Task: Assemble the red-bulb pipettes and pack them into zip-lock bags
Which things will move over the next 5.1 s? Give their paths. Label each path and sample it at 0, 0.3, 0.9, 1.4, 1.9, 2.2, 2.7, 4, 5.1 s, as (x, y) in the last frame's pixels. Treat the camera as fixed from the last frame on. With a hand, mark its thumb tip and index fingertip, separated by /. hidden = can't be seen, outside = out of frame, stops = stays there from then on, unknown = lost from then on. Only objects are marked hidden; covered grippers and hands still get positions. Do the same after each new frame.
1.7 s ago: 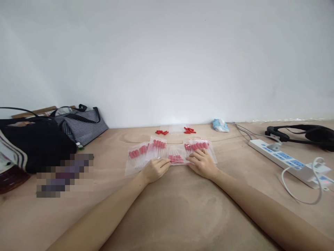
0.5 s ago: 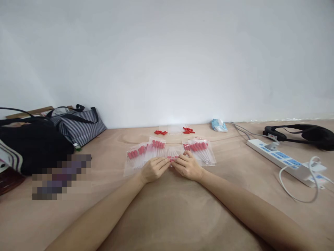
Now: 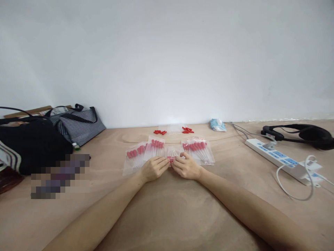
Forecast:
zip-lock bag of red-bulb pipettes: (173, 155) (173, 154) (173, 154) (173, 154) (173, 155) (173, 155) (173, 155) (171, 148) (171, 148)
zip-lock bag of red-bulb pipettes: (155, 147) (155, 147) (155, 147) (155, 147) (155, 147) (155, 147) (155, 147) (165, 136) (174, 157)
left hand: (168, 165)/(171, 165) (167, 165)/(170, 164) (164, 165)/(168, 165) (174, 164)/(176, 165) (174, 164)/(175, 165) (170, 163)/(171, 163) (169, 162)/(164, 165) (160, 128)/(157, 125) (164, 169)/(166, 170)
right hand: (173, 166)/(175, 169) (178, 162)/(177, 163) (184, 161)/(184, 163) (179, 163)/(180, 164) (178, 163)/(177, 164) (181, 162)/(180, 164) (184, 160)/(184, 163) (169, 139)/(175, 125) (187, 165)/(187, 168)

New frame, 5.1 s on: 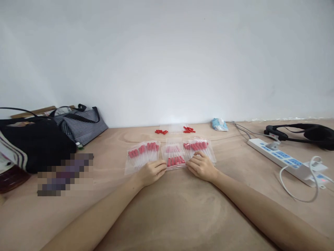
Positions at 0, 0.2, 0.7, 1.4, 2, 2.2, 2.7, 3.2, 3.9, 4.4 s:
zip-lock bag of red-bulb pipettes: (175, 157) (174, 157) (174, 156) (173, 156) (173, 156) (174, 155) (170, 145) stops
zip-lock bag of red-bulb pipettes: (134, 160) (134, 160) (134, 160) (134, 160) (134, 160) (134, 160) (140, 157) (132, 160) (173, 153) (175, 157)
left hand: (165, 168)/(167, 170) (164, 169)/(167, 170) (164, 165)/(167, 166) (177, 165)/(178, 167) (166, 163)/(164, 166) (167, 167)/(167, 164) (135, 148)/(126, 145) (134, 148)/(128, 148) (169, 156)/(172, 156) (167, 166)/(169, 168)
right hand: (188, 164)/(188, 167) (188, 165)/(189, 169) (186, 164)/(185, 167) (182, 164)/(181, 166) (187, 163)/(185, 166) (186, 164)/(184, 167) (179, 147)/(176, 148) (184, 161)/(181, 160) (181, 158)/(175, 152) (185, 167)/(184, 167)

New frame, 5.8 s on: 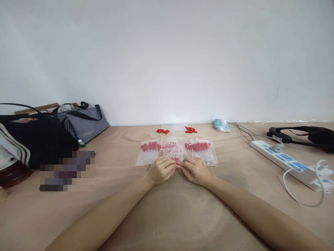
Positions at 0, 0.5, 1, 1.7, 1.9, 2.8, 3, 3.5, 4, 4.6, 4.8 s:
zip-lock bag of red-bulb pipettes: (174, 156) (176, 157) (176, 154) (174, 141) stops
zip-lock bag of red-bulb pipettes: (144, 153) (144, 153) (144, 153) (144, 155) (144, 158) (180, 172) (179, 171) (179, 168) stops
left hand: (176, 167)/(178, 168) (172, 167)/(172, 167) (159, 159)/(160, 156) (146, 146)/(140, 143) (143, 148)/(138, 143) (172, 180)/(177, 181) (171, 179)/(175, 178) (167, 177)/(169, 180) (170, 175)/(172, 177) (171, 175)/(173, 178) (170, 177)/(171, 180)
right hand: (181, 167)/(181, 168) (185, 168)/(184, 168) (190, 163)/(190, 166) (185, 150)/(184, 149) (190, 155)/(187, 155) (190, 181)/(185, 177) (190, 179)/(189, 182) (192, 175)/(193, 179) (183, 176)/(184, 177) (183, 173)/(185, 176) (185, 173)/(191, 176)

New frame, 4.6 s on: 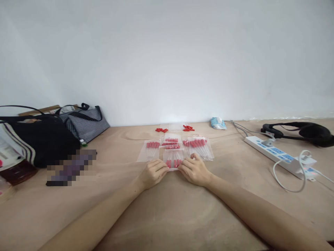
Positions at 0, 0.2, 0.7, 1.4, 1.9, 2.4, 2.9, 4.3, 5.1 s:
zip-lock bag of red-bulb pipettes: (174, 160) (174, 161) (174, 161) (160, 139) (157, 143) stops
zip-lock bag of red-bulb pipettes: (151, 151) (151, 151) (151, 151) (141, 160) (160, 165) (172, 161) (174, 156) (174, 148) (174, 149)
left hand: (169, 169)/(170, 172) (167, 171)/(168, 174) (167, 174)/(170, 174) (136, 169)/(144, 159) (147, 166)/(161, 169) (175, 172)/(174, 161) (166, 162)/(179, 159) (167, 156)/(165, 159) (175, 158)/(175, 158)
right hand: (180, 167)/(182, 170) (182, 167)/(187, 170) (180, 172)/(177, 166) (167, 141)/(163, 140) (180, 161)/(170, 156) (186, 159)/(184, 162) (187, 161)/(182, 164) (185, 154)/(187, 158) (181, 156)/(181, 158)

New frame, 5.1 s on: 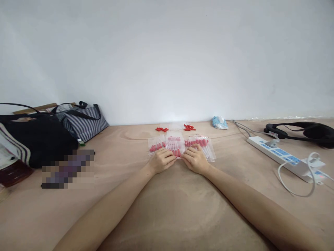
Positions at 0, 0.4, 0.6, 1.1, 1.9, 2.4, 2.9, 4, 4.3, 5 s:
zip-lock bag of red-bulb pipettes: (173, 147) (173, 147) (173, 147) (173, 147) (173, 147) (173, 147) (173, 147) (151, 150) stops
zip-lock bag of red-bulb pipettes: hidden hidden hidden hidden hidden hidden (171, 143) (149, 146) stops
zip-lock bag of red-bulb pipettes: (174, 138) (174, 138) (174, 138) (174, 138) (174, 138) (174, 138) (174, 138) (153, 141) stops
zip-lock bag of red-bulb pipettes: (175, 150) (175, 150) (175, 150) (176, 149) (176, 150) (169, 144) (146, 147) (119, 150) stops
zip-lock bag of red-bulb pipettes: (205, 148) (205, 148) (205, 148) (205, 148) (205, 148) (205, 148) (202, 150) (177, 148) (175, 151) (173, 148)
left hand: (176, 159)/(176, 159) (177, 159)/(176, 160) (177, 159)/(177, 160) (169, 156)/(169, 158) (169, 157)/(166, 161) (166, 149)/(164, 144) (141, 148)/(143, 144) (162, 155)/(162, 142) (172, 167)/(174, 156) (167, 157)/(168, 160)
right hand: (182, 157)/(182, 159) (181, 158)/(181, 159) (182, 158)/(179, 160) (185, 156)/(186, 158) (186, 157)/(186, 160) (186, 157)/(185, 152) (203, 137)/(202, 136) (186, 148)/(186, 148) (184, 153)/(183, 154) (186, 155)/(186, 159)

